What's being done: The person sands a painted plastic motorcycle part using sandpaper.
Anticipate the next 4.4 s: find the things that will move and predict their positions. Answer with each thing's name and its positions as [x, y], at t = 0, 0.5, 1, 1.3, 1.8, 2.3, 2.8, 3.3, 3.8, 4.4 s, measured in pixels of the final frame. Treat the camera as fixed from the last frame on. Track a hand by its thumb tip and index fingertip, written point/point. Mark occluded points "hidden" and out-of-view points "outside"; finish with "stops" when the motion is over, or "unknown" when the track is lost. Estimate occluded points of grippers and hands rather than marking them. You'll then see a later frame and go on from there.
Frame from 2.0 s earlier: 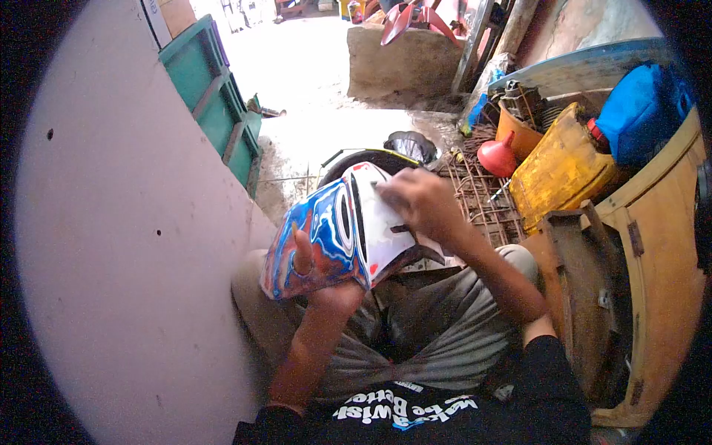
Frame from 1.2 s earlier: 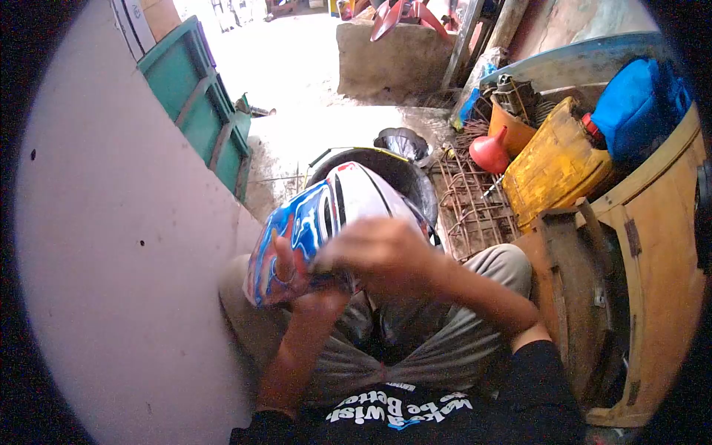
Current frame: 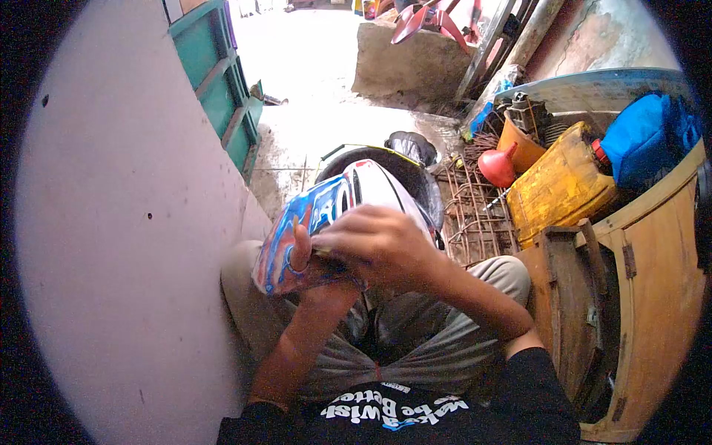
blue and white painted motorcycle fairing: [334, 216] [335, 217] [339, 226] [339, 225] [338, 227] [340, 225] [339, 226] [341, 226] [339, 222] [347, 224]
small folded piece of sandpaper: [325, 254] [334, 263] [366, 212] [370, 226] [374, 219] [337, 276] [363, 216] [379, 188] [334, 274] [340, 269]
left hand: [288, 228]/[345, 204] [279, 237]/[340, 207] [287, 227]/[345, 200] [286, 227]/[343, 202] [279, 226]/[348, 201] [287, 226]/[344, 204] [287, 226]/[349, 202] [283, 219]/[356, 199] [292, 226]/[351, 202] [327, 262]/[343, 240]
right hand: [344, 246]/[326, 237] [349, 254]/[331, 242] [373, 226]/[360, 210] [377, 235]/[365, 220] [375, 224]/[363, 208] [359, 276]/[346, 269] [371, 222]/[357, 211] [382, 194]/[370, 180] [357, 270]/[339, 259] [365, 265]/[353, 254]

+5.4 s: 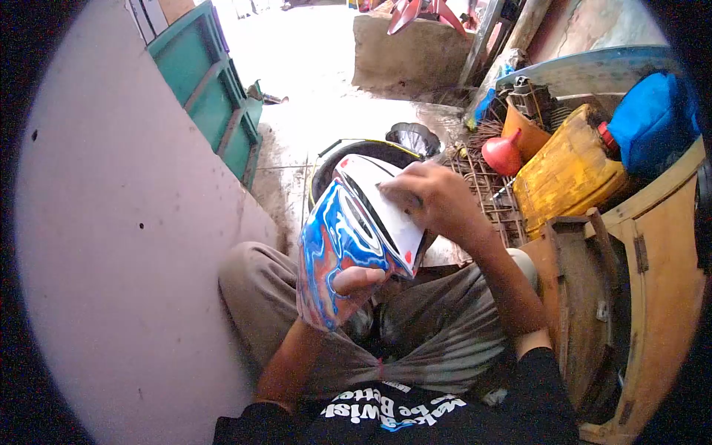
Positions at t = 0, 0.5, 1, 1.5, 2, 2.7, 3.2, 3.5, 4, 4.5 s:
blue and white painted motorcycle fairing: [354, 236] [347, 221] [344, 218] [347, 220] [356, 226] [349, 215] [361, 228] [360, 236] [356, 235] [354, 233]
small folded piece of sandpaper: [399, 198] [363, 246] [363, 226] [397, 196] [398, 190] [365, 246] [411, 185] [398, 208] [393, 208] [361, 256]
left hand: [383, 277]/[373, 223] [381, 282]/[371, 218] [364, 273]/[355, 211] [359, 278]/[349, 215] [382, 294]/[374, 224] [380, 289]/[374, 222] [378, 283]/[375, 219] [378, 281]/[376, 216] [376, 279]/[374, 214] [379, 286]/[379, 221]
right hand: [393, 199]/[383, 189] [384, 245]/[367, 234] [378, 235]/[360, 218] [397, 206]/[384, 184] [401, 199]/[390, 182] [381, 247]/[362, 234] [414, 195]/[407, 172] [401, 218]/[392, 204] [396, 210]/[384, 200] [379, 245]/[371, 238]

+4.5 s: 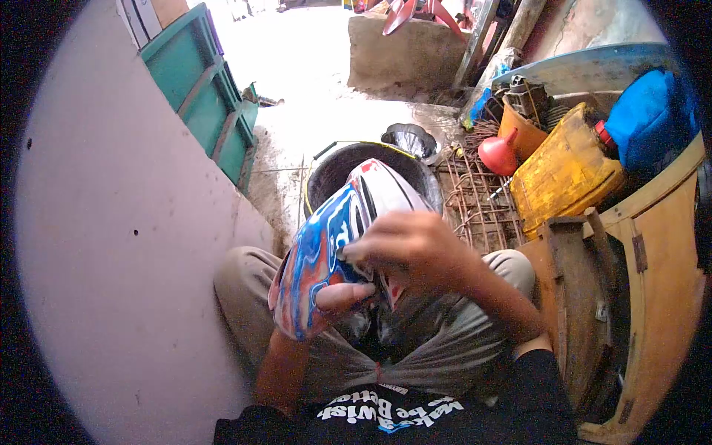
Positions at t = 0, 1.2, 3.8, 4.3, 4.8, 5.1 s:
small folded piece of sandpaper: [353, 260] [376, 212] [378, 216] [353, 272] [398, 194] [397, 195]
right hand: [371, 250]/[362, 243] [384, 219]/[375, 213] [394, 217]/[383, 208] [385, 249]/[375, 241] [401, 215]/[391, 202] [397, 219]/[385, 207]

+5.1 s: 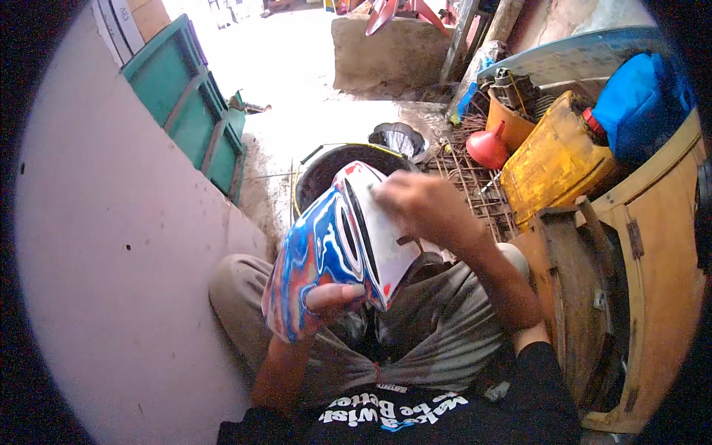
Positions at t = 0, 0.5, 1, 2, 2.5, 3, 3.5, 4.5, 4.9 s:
small folded piece of sandpaper: [379, 196] [363, 215] [337, 277] [381, 200] [345, 270] [361, 235] [379, 191] [354, 223] [340, 234]
right hand: [381, 219]/[369, 208] [380, 221]/[365, 211] [366, 250]/[348, 241] [387, 224]/[370, 211] [374, 244]/[354, 238] [376, 245]/[359, 235] [384, 216]/[373, 203] [371, 222]/[352, 217] [368, 221]/[344, 211]

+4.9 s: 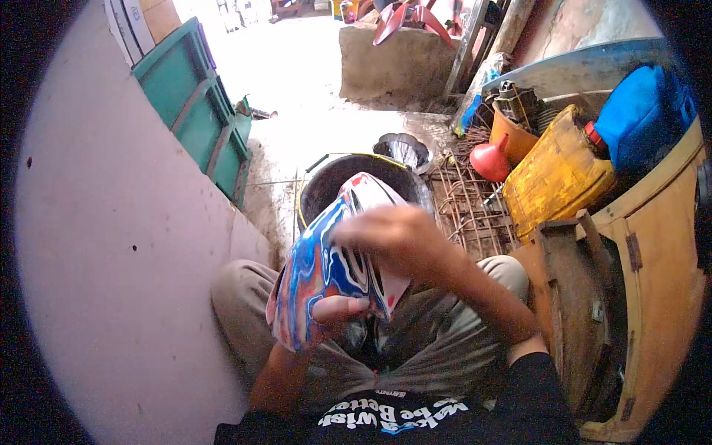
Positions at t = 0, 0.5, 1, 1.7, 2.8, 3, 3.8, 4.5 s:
small folded piece of sandpaper: [342, 243] [348, 238] [388, 208] [359, 253] [385, 197] [361, 233] [383, 206] [363, 235]
left hand: [362, 308]/[372, 252] [364, 308]/[375, 253] [362, 302]/[365, 246] [361, 303]/[368, 241] [362, 305]/[369, 251] [364, 303]/[370, 248] [362, 298]/[362, 237] [360, 304]/[368, 240]
right hand: [369, 230]/[347, 220] [372, 236]/[353, 228] [387, 229]/[378, 220] [377, 254]/[368, 251] [392, 207]/[382, 198] [379, 242]/[359, 231] [386, 222]/[378, 213] [379, 243]/[366, 235]

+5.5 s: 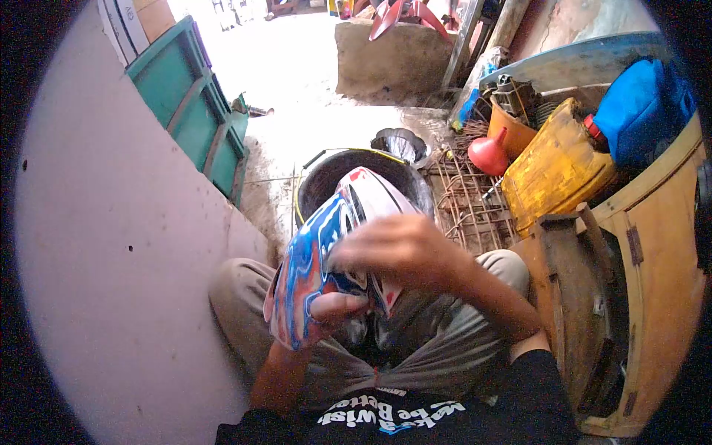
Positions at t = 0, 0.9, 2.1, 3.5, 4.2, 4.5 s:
blue and white painted motorcycle fairing: [333, 243] [333, 239] [271, 242] [316, 244] [335, 237] [331, 246]
small folded piece of sandpaper: [337, 267] [330, 264] hidden [321, 219] [364, 187] [342, 213]
left hand: [361, 305]/[367, 245] [363, 304]/[372, 245] [214, 266]/[243, 223] [262, 276]/[309, 229] [259, 273]/[324, 224] [253, 274]/[322, 219]
right hand: [366, 242]/[352, 229] [362, 240]/[344, 235] [373, 206]/[376, 202] [341, 229]/[318, 215] [371, 200]/[355, 185] [360, 225]/[343, 206]

